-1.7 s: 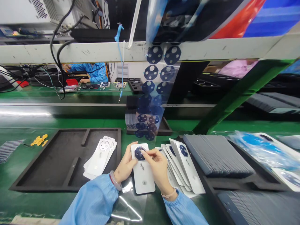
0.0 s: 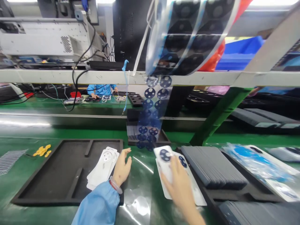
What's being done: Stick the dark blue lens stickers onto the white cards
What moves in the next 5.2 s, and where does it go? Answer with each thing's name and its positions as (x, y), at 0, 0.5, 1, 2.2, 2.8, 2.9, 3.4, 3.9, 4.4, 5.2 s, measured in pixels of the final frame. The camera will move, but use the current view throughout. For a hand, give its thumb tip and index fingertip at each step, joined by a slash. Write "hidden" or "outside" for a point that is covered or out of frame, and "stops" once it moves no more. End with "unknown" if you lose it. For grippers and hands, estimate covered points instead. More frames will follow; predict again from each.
white phone-back card: (167, 167) (188, 175) stops
dark blue lens sticker: (165, 155) (182, 160) stops
white phone-back card: (103, 167) (104, 162) (118, 161) (129, 167) (141, 175) stops
dark blue lens sticker: hidden hidden (146, 147) (147, 159) (140, 162) stops
roll strip of dark blue lens stickers: (153, 112) (153, 112) (150, 112) (147, 111) (151, 113) stops
left hand: (131, 157)/(131, 151) (113, 161)/(104, 149) (119, 148)/(115, 139) (128, 152)/(128, 144) (138, 158)/(135, 153) (137, 158)/(134, 153) (138, 159)/(137, 154) stops
right hand: (162, 170)/(170, 155) (150, 154)/(161, 137) (148, 151)/(148, 144) (150, 158)/(150, 161) (142, 159)/(144, 161) stops

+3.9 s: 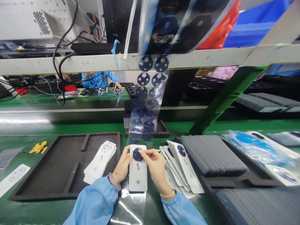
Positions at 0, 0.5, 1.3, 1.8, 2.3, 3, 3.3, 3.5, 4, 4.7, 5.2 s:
white phone-back card: (138, 169) (138, 169) (138, 169) (137, 168) (136, 173) (174, 163) (183, 164) (187, 167) stops
dark blue lens sticker: (138, 154) (138, 154) (138, 154) (137, 155) (138, 158) (172, 147) (179, 151) (183, 155) stops
white phone-back card: (101, 160) (101, 160) (101, 160) (101, 160) (101, 160) (97, 162) (101, 158) (100, 156) (107, 161) (122, 171) (117, 164)
dark blue lens sticker: hidden hidden hidden hidden hidden (133, 144) (133, 144) (133, 144) (133, 144) (134, 143) (133, 152)
left hand: (134, 153)/(134, 148) (134, 153)/(134, 148) (135, 153)/(135, 148) (140, 158)/(133, 149) (138, 155)/(135, 151) (117, 145)/(110, 138) (112, 153)/(103, 149) (105, 145)/(103, 144) unknown
right hand: (140, 151)/(142, 153) (141, 151)/(143, 153) (141, 152)/(143, 154) (137, 153)/(145, 142) (141, 151)/(140, 155) (168, 148)/(174, 137) (175, 144)/(182, 135) (158, 143)/(166, 131) (133, 148)/(137, 135) (140, 151)/(135, 145) (135, 154)/(131, 152)

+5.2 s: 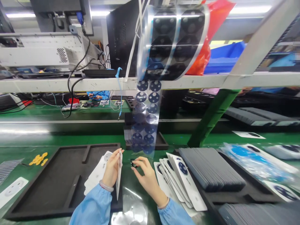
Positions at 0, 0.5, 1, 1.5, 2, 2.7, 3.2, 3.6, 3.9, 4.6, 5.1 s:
white phone-back card: (119, 175) (123, 170) (131, 172) (136, 181) (137, 176) stops
dark blue lens sticker: (134, 164) (141, 157) (135, 162) (141, 159) (140, 163) stops
left hand: (120, 153)/(121, 149) (122, 156)/(119, 149) (132, 162)/(132, 164) (138, 168)/(135, 153) (137, 165)/(135, 156) (138, 166)/(135, 158) stops
right hand: (136, 166)/(132, 164) (143, 159)/(142, 158) (142, 161)/(145, 154) (146, 160)/(146, 160) (141, 161)/(143, 162) stops

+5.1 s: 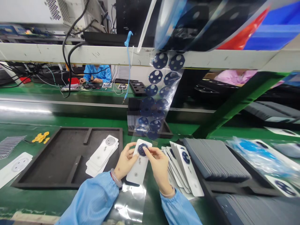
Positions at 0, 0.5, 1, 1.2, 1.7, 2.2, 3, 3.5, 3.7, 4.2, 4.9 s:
white phone-back card: (139, 162) (139, 162) (142, 167) (141, 166) (147, 160) (186, 165) (189, 169) stops
dark blue lens sticker: (143, 149) (141, 149) (144, 154) (142, 151) (145, 146) (185, 150) (186, 156) stops
white phone-back card: (104, 152) (104, 152) (104, 152) (104, 152) (104, 152) (104, 150) (120, 166) (120, 162) (117, 161) (118, 157) (136, 169)
dark blue lens sticker: hidden hidden hidden hidden hidden hidden hidden hidden (133, 150) (136, 146) (140, 152)
roll strip of dark blue lens stickers: (155, 102) (155, 102) (155, 102) (155, 102) (155, 102) (155, 102) (152, 103) (148, 106) (151, 105) (152, 101) (155, 99)
left hand: (141, 153)/(138, 145) (140, 152)/(132, 147) (145, 158)/(137, 151) (142, 154)/(134, 148) (134, 147)/(134, 146) (115, 146)/(106, 143) (128, 148)/(128, 143) (130, 147)/(134, 146) (127, 146)/(132, 144) (127, 146)/(132, 143) (136, 150)/(133, 142)
right hand: (145, 149)/(146, 150) (142, 150)/(147, 145) (146, 147)/(144, 151) (146, 147)/(142, 147) (148, 145)/(147, 144) (183, 149)/(189, 139) (144, 147)/(150, 134) (142, 151)/(142, 140) (139, 150)/(135, 144) (142, 155)/(135, 153) (144, 151)/(147, 151)

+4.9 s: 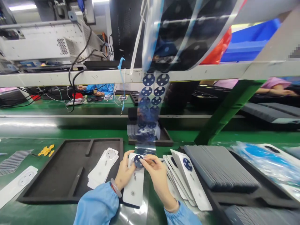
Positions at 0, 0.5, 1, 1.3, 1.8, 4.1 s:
white phone-back card: (135, 179) (134, 178) (135, 177) (135, 178) (142, 178) hidden
white phone-back card: (104, 166) (104, 166) (104, 166) (104, 166) (104, 166) (117, 169)
roll strip of dark blue lens stickers: (149, 111) (149, 111) (149, 111) (149, 111) (149, 111) (144, 120)
left hand: (136, 160)/(132, 152) (132, 163)/(133, 150) (132, 164)/(133, 150) (132, 163)/(134, 150) (140, 165)/(136, 151) (117, 150)/(132, 154)
right hand: (142, 160)/(146, 161) (139, 162)/(145, 165) (139, 163)/(145, 166) (139, 163)/(144, 166) (141, 160)/(148, 156) (134, 166)/(137, 154)

